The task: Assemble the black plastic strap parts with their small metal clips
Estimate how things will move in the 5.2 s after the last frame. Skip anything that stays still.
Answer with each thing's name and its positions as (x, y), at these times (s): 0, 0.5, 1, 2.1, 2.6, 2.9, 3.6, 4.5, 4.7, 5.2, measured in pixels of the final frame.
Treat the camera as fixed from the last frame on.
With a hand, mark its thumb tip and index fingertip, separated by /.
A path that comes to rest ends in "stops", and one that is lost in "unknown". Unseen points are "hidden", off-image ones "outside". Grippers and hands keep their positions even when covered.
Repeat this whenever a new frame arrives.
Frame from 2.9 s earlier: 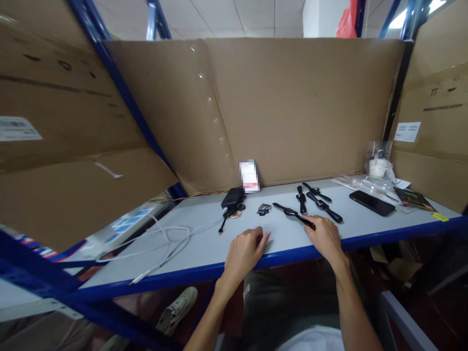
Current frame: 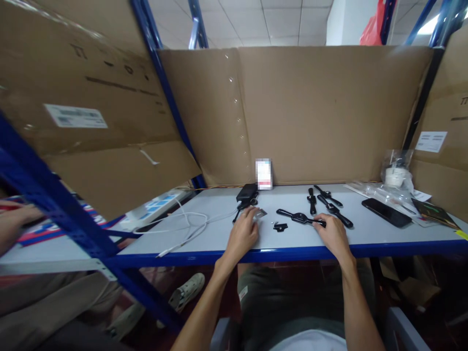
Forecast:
black watch-style strap: (299, 217) (297, 218) (297, 217) (299, 220) (297, 222) (296, 223) (291, 228) stops
small shiny metal plate: (260, 214) (260, 227) (263, 241) (286, 221) (278, 214) (277, 226) (279, 222) (285, 224) (285, 223) (279, 223)
left hand: (257, 223)/(263, 209) (256, 229)/(259, 227) (260, 244)/(266, 234) (286, 222)/(286, 228) (281, 219)/(282, 222) (278, 220)/(281, 214) (280, 222)/(276, 218) (281, 227)/(286, 219) (283, 224)/(283, 227) (280, 222)/(273, 219)
right hand: (315, 222)/(313, 220) (312, 224)/(312, 223) (312, 225)/(311, 224) (311, 224)/(312, 223) (311, 226)/(310, 226) (311, 226)/(308, 224) (304, 230)/(300, 228) stops

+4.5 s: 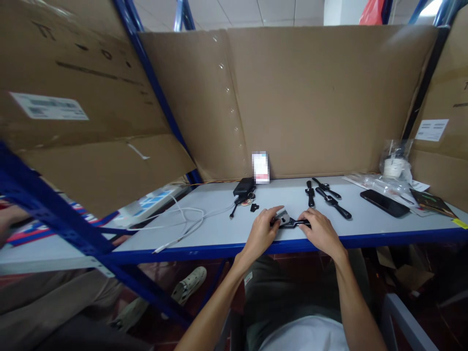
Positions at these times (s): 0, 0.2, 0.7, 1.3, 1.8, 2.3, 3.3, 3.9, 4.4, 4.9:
small black plastic clip: (254, 208) (254, 208) (254, 208) (254, 208) (254, 208) (254, 208) (254, 208) (254, 208) (253, 207) (251, 220)
left hand: (279, 221)/(284, 213) (281, 218)/(282, 221) (278, 215)/(271, 212) (281, 217)/(279, 215) (287, 216)/(289, 215) (286, 218)/(291, 216) (287, 225)/(293, 214) (290, 225)/(293, 210) (243, 212)/(253, 204) (251, 219)/(249, 217)

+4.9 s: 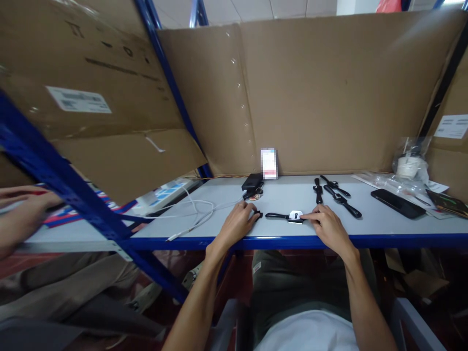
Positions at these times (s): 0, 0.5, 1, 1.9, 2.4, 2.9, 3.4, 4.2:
small black plastic clip: (258, 214) (259, 217) (258, 219) (292, 215) stops
left hand: (258, 214)/(257, 212) (258, 216)/(260, 214) (256, 218)/(263, 211) (296, 212)/(293, 214) (296, 214)/(298, 213) (254, 193)/(254, 194) (257, 198)/(257, 197) (279, 199)/(280, 200)

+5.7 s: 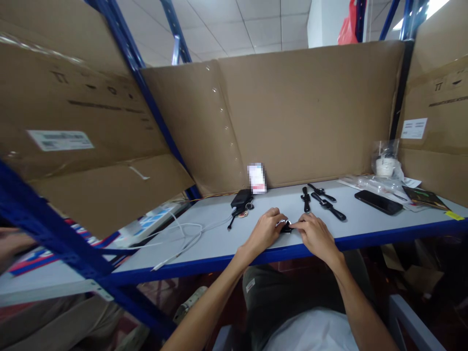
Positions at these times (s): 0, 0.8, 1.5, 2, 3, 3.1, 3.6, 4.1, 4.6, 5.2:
left hand: (283, 221)/(289, 222) (284, 223)/(290, 224) (283, 222)/(290, 217) (284, 222)/(290, 221) (285, 224)/(290, 224) (286, 224)/(291, 222) (285, 220)/(287, 223) (283, 219)/(286, 217) (283, 218)/(289, 217) (283, 222)/(279, 228)

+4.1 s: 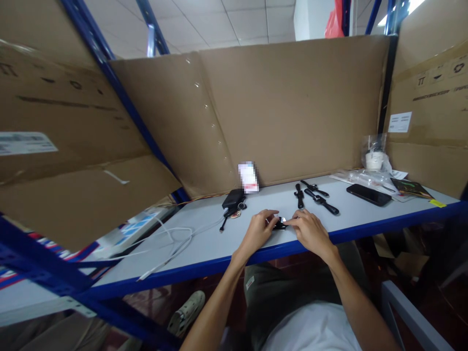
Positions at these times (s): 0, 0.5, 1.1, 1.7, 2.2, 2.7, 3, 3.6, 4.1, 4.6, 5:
left hand: (277, 217)/(280, 214) (277, 216)/(283, 214) (278, 220)/(274, 226) (276, 220)/(277, 223) (276, 220)/(276, 223) (281, 222)/(280, 226) (278, 219)/(283, 221) (278, 220)/(283, 222) (280, 221)/(285, 221) (277, 220)/(279, 221) (272, 222)/(280, 221)

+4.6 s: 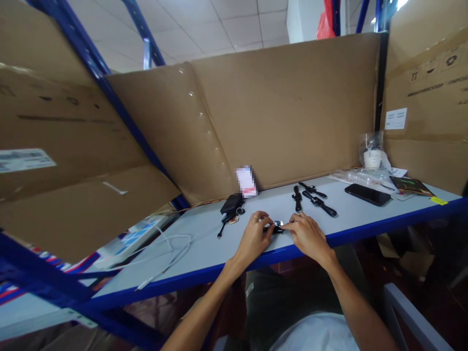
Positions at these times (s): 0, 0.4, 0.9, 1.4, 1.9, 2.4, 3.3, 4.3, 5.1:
left hand: (273, 224)/(275, 225) (268, 227)/(276, 225) (266, 230)/(276, 223) (266, 231)/(277, 225) (266, 230)/(273, 225) (263, 234)/(276, 225) (265, 235)/(275, 229) (264, 235)/(270, 233) (264, 235)/(272, 217)

